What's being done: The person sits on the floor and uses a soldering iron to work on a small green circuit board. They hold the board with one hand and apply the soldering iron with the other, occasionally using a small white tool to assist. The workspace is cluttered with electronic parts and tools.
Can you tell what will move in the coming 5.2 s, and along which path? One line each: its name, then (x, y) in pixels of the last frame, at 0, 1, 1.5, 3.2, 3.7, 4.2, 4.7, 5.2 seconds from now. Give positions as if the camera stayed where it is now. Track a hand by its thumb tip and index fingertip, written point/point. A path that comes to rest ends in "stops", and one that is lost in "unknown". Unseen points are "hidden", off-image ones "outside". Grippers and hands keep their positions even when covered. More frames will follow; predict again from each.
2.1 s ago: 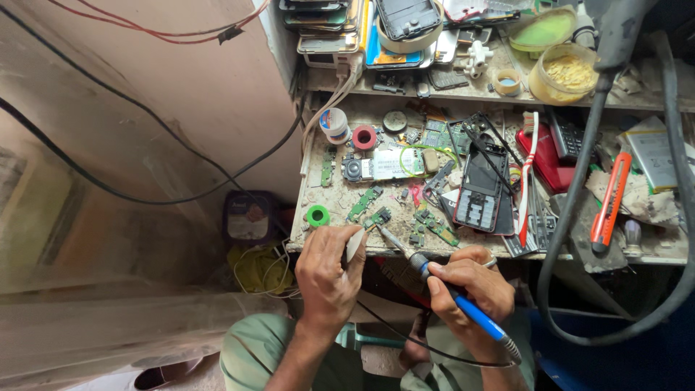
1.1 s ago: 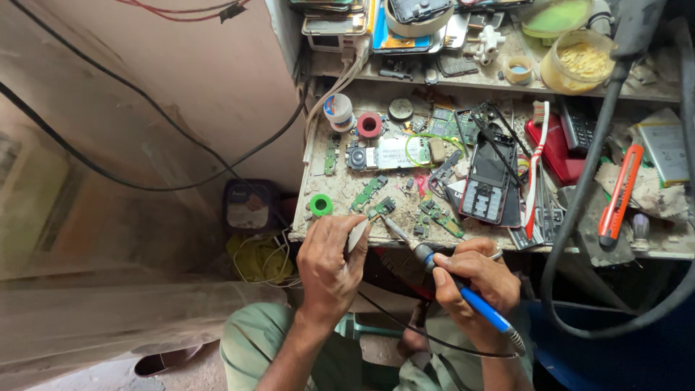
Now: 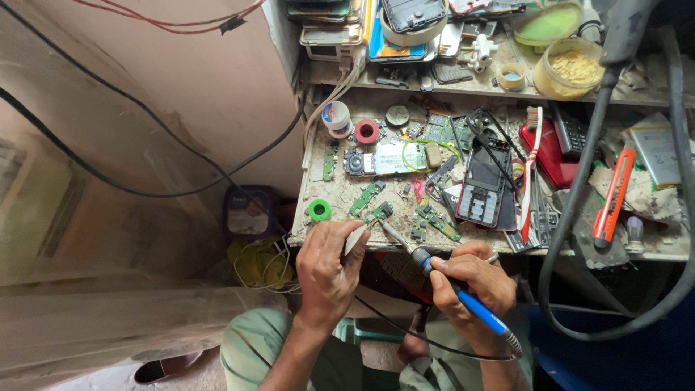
blue-handled soldering iron: (452, 286) (464, 288) (460, 288) (471, 275) (471, 283) (446, 282) stops
silvery-white tweezers: (355, 237) (349, 240) (350, 238) hidden hidden (347, 235) stops
right hand: (434, 270)/(436, 261) (446, 272)/(448, 263) (442, 273)/(445, 261) (462, 271)/(461, 263) (453, 273)/(456, 269) (431, 269)/(435, 262) (435, 265)/(439, 255) (431, 266)/(435, 256)

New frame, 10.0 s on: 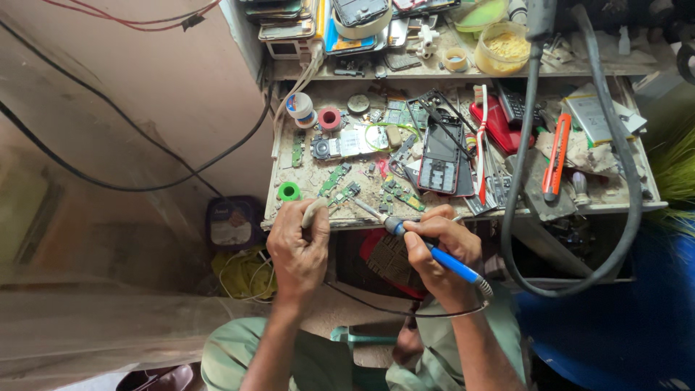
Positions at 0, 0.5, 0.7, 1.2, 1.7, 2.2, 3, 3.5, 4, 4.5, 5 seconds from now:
left hand: (325, 207)/(320, 205) (325, 207)/(317, 204) (327, 206)/(319, 202) (329, 205)/(320, 201) (329, 205)/(319, 200) (332, 207)/(323, 202) (328, 210)/(323, 197) (328, 205)/(324, 191) (330, 207)/(323, 199) stops

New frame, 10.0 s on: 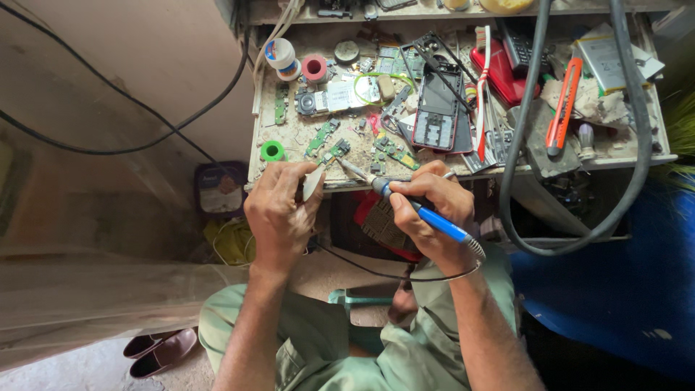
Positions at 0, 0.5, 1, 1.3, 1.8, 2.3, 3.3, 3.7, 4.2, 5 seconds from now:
blue-handled soldering iron: (412, 206) (411, 207) (411, 207) (413, 208) (422, 206) (420, 207) (414, 213) (406, 205) (404, 202) (401, 197)
silvery-white tweezers: (313, 181) (313, 181) (313, 181) (312, 182) (300, 182) (298, 183) (301, 180) (309, 186) (302, 182) (299, 183)
right hand: (395, 197)/(399, 187) (395, 197)/(398, 187) (395, 198)/(397, 187) (395, 198)/(398, 187) (407, 193)/(407, 186) (405, 194)/(405, 188) (394, 204)/(406, 187) (388, 216)/(404, 187) (386, 218)/(402, 188) (373, 235)/(387, 196)

